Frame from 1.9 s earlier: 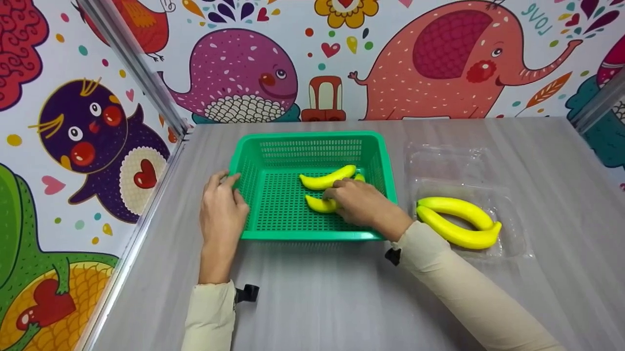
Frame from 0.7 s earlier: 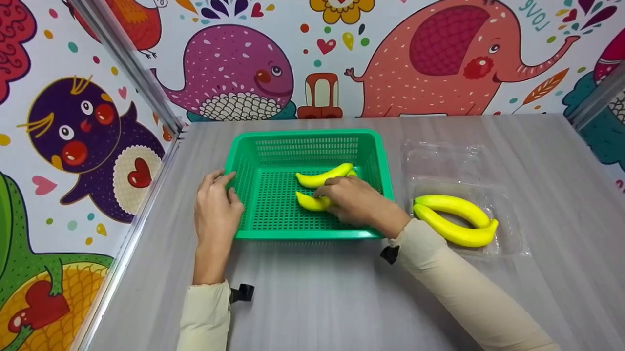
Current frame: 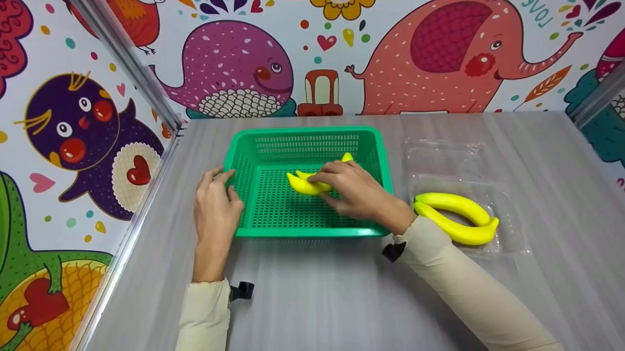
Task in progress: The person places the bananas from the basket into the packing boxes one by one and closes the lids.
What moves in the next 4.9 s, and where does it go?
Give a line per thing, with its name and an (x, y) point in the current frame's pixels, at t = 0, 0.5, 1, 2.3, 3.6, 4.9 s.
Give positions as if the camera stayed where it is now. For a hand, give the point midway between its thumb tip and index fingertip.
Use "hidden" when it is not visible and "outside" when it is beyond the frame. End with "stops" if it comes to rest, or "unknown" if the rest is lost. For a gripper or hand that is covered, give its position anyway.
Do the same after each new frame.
large yellow banana: (321, 184) (321, 180) (329, 180) (367, 180) (404, 188) (448, 197)
right hand: (313, 194) (312, 190) (319, 190) (354, 193) (391, 197) (434, 202)

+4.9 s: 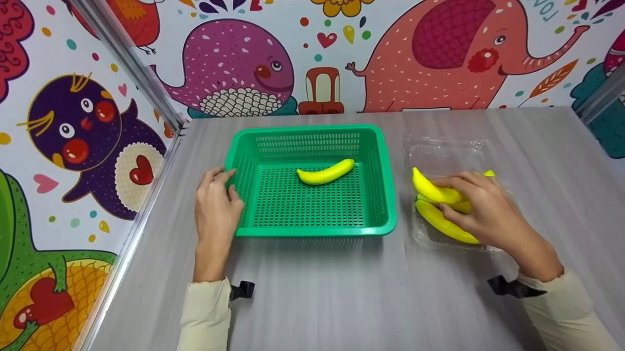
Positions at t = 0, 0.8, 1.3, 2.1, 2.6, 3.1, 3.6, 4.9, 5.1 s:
large yellow banana: (450, 195) (455, 203) (455, 206) (455, 206) (455, 205) (456, 206) (457, 207) stops
right hand: (436, 201) (443, 209) (443, 211) (440, 210) (431, 207) (423, 206) (414, 204) (371, 195) (366, 193)

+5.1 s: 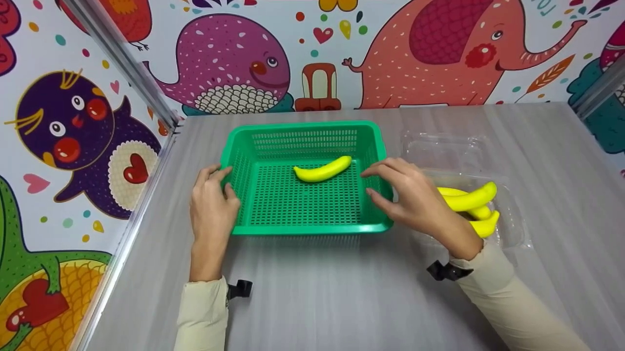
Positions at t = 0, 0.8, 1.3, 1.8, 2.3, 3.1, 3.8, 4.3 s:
right hand: (364, 190) (350, 186) (348, 185) (346, 180) (336, 177) (324, 172) (324, 182) (326, 187)

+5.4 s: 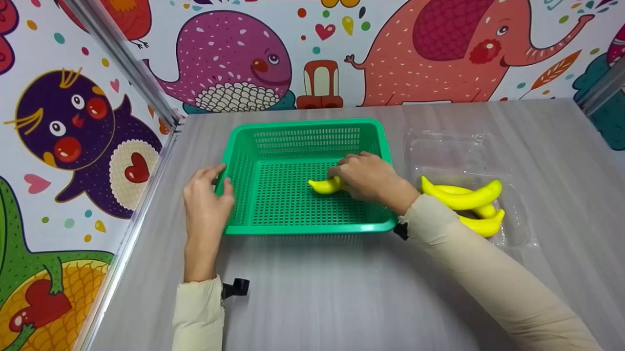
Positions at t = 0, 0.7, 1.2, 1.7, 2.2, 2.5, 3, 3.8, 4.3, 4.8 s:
small yellow banana: (337, 183) (327, 175) (325, 172) (329, 169) (348, 171) (362, 180) (389, 193) (431, 207) (447, 217) (455, 220)
right hand: (334, 186) (324, 182) (322, 181) (325, 177) (345, 181) (359, 190) (384, 204) (420, 216) (439, 227) (450, 229)

